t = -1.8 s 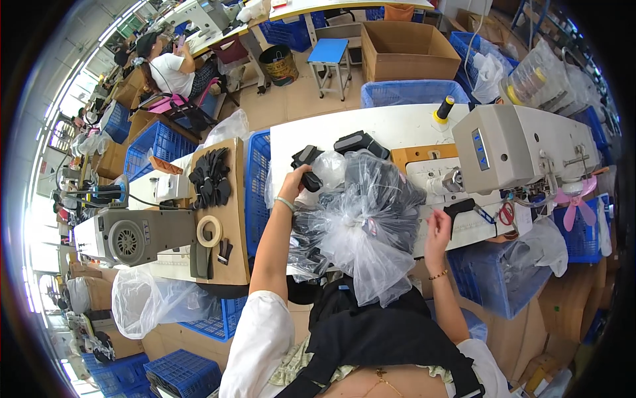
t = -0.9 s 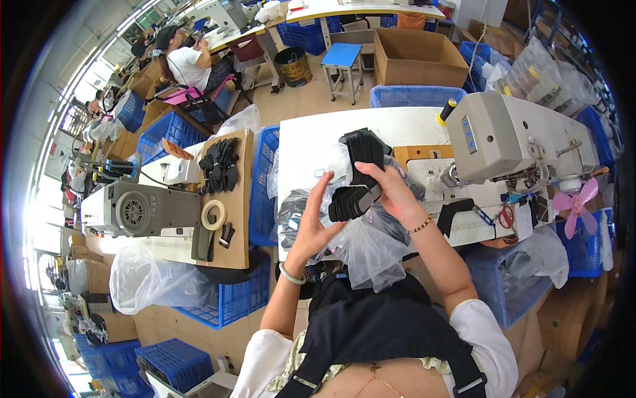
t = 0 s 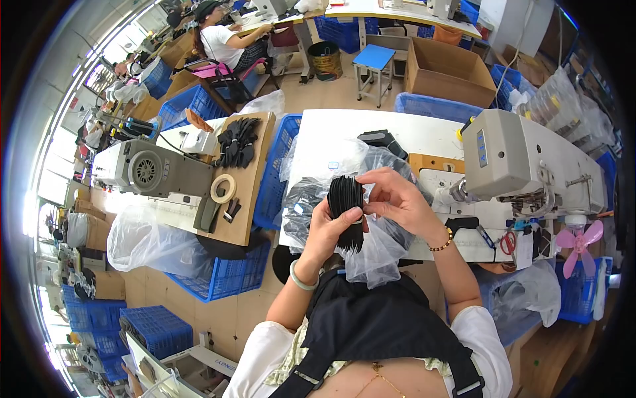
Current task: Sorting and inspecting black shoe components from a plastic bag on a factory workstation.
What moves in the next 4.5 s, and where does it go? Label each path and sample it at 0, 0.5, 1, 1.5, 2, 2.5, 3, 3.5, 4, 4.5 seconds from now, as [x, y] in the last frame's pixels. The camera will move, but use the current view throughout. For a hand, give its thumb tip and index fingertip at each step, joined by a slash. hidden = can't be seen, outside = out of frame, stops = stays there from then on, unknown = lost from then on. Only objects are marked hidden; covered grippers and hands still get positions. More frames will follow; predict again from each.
banded bundle of black shoe pieces: [346, 211] [347, 216] [349, 219] [353, 219] [357, 222] [359, 227] [362, 230] [363, 230] [365, 232] [373, 227]
left hand: [357, 209]/[359, 199] [349, 203]/[363, 196] [345, 201]/[366, 206] [349, 203]/[367, 202] [353, 208]/[370, 209] [347, 209]/[371, 218] [359, 214]/[374, 217] [352, 212]/[373, 220] [349, 209]/[375, 218] [368, 225]/[373, 204]
right hand: [369, 212]/[359, 181] [375, 214]/[384, 200] [379, 220]/[367, 194] [380, 220]/[380, 204] [381, 221]/[373, 198] [384, 230]/[380, 210] [386, 231]/[385, 212] [385, 232]/[368, 204] [389, 233]/[381, 213] [395, 237]/[390, 222]

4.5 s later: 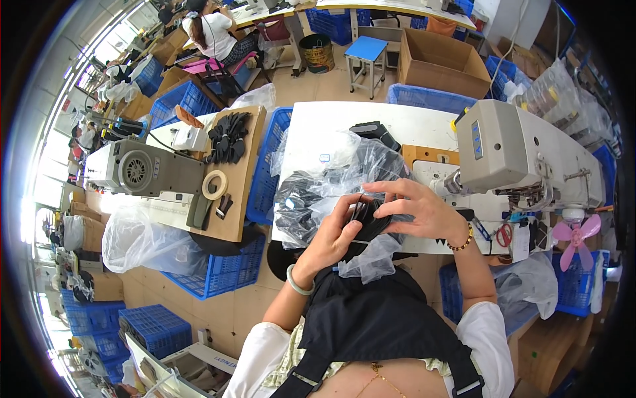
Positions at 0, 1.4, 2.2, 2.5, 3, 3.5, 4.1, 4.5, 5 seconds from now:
banded bundle of black shoe pieces: [366, 221] [380, 232] [384, 231] [410, 132] [373, 127] stops
single black L-shaped shoe piece: hidden [352, 228] [333, 174] [257, 154] [348, 191] [460, 222] [454, 220] [448, 220] [452, 212]
left hand: [360, 220]/[365, 197] [364, 249]/[369, 219] [274, 172]/[294, 169] [245, 155]/[252, 153] [336, 195]/[341, 196] [330, 177]/[338, 172] [301, 176]/[307, 173] [308, 186]/[312, 181] [335, 179]/[324, 165]
right hand: [388, 232]/[383, 216] [404, 238]/[402, 206] [413, 219]/[416, 194] [417, 153]/[427, 144] [389, 203]/[391, 203] [452, 225]/[454, 231] [458, 226]/[461, 232] [458, 224]/[456, 218] [403, 170]/[406, 157]

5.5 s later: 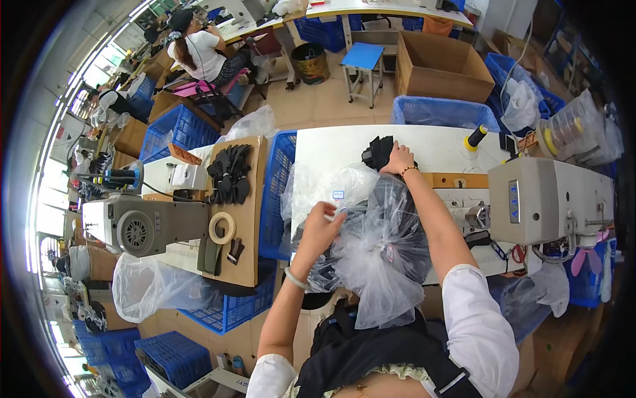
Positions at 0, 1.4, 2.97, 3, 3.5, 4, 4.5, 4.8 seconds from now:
banded bundle of black shoe pieces: [380, 153] [399, 170] [368, 167] stops
second banded bundle of black shoe pieces: [405, 164] [378, 190] hidden hidden hidden hidden hidden hidden
clear plastic bag with small label: [344, 187] [332, 132] [371, 165] stops
large knotted clear bag of black pieces: [382, 239] [382, 239] [389, 235] [390, 235] [391, 243] [397, 240] [390, 243] [394, 237]
left hand: [341, 214]/[330, 211] [341, 162]/[337, 161] [334, 255]/[341, 234] [333, 259]/[341, 241] [359, 257]/[351, 232] [353, 254]/[365, 244] [350, 280]/[356, 274] [359, 272]/[352, 264]
right hand: [375, 174]/[394, 141] [412, 183]/[350, 156] [386, 258]/[377, 246] [390, 260]/[382, 249] [340, 323]/[334, 320] [372, 284]/[380, 271] [402, 266]/[400, 254] [372, 253]/[372, 245]

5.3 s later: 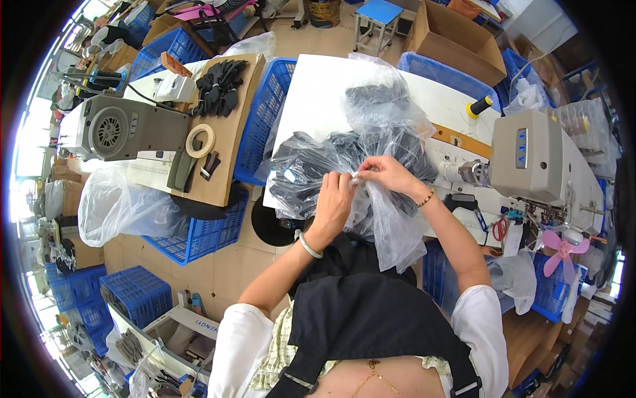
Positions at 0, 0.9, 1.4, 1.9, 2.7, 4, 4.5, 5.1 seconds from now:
left hand: [351, 188]/[350, 178] [331, 149]/[349, 158] [350, 183]/[342, 170] [346, 184]/[348, 166] [344, 180]/[343, 174] [356, 176]/[346, 172] [352, 181]/[353, 173] [359, 177]/[355, 168]
right hand: [360, 176]/[360, 175] [351, 211]/[353, 203] [358, 177]/[355, 165] [359, 176]/[355, 169] [363, 169]/[366, 162] [348, 179]/[358, 174] stops

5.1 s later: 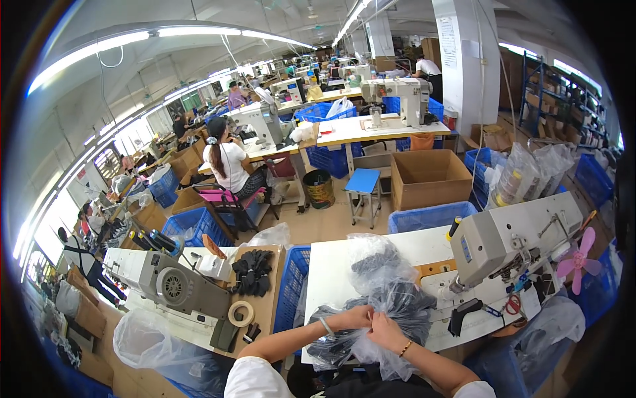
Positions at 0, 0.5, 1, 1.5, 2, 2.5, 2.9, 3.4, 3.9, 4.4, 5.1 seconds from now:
left hand: [374, 325]/[371, 320] [374, 323]/[368, 323] [370, 320]/[365, 323] [371, 325]/[366, 323] [368, 316]/[366, 321] [370, 328]/[361, 324] [370, 325]/[368, 324] [378, 325]/[377, 319] [377, 322]/[376, 319] [372, 332]/[372, 334] [363, 321]/[361, 323]
right hand: [368, 331]/[374, 320] [374, 331]/[378, 322] [372, 326]/[374, 316] [372, 332]/[377, 323] [375, 325]/[377, 318] [372, 333]/[373, 324] [377, 331]/[379, 323] [390, 335]/[387, 327] [386, 334]/[385, 329] [388, 337]/[383, 330] [407, 326]/[400, 319]

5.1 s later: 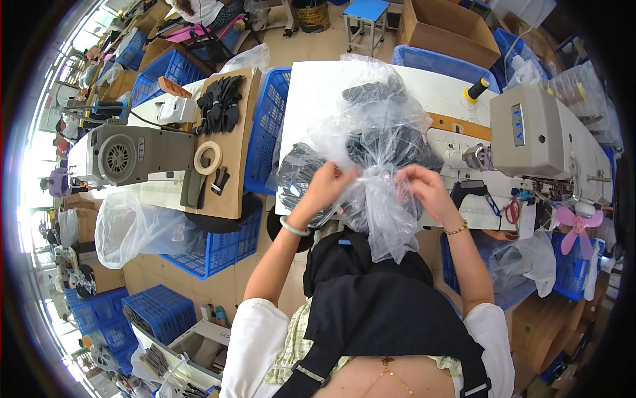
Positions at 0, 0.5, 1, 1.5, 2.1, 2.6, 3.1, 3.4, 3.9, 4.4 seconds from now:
smaller clear bag of black pieces: [303, 177] [285, 188] [255, 133] [309, 114] [325, 92] [337, 116] [324, 120] [321, 121] [320, 112] [296, 163]
left hand: [350, 169]/[347, 171] [242, 147]/[250, 161] [159, 118]/[176, 145] [172, 171]/[205, 184] [265, 122]/[281, 115] [365, 180]/[367, 150] [380, 190]/[379, 164] [386, 190]/[374, 157] [319, 139]/[320, 128] [264, 138]/[277, 157]
right hand: [407, 192]/[398, 179] [379, 190]/[370, 175] [428, 183]/[422, 162] [353, 119]/[305, 116] [362, 95]/[349, 91] [362, 171]/[364, 149] [400, 183]/[396, 163] [396, 178]/[399, 161] [341, 222]/[339, 193] [391, 207]/[401, 191]

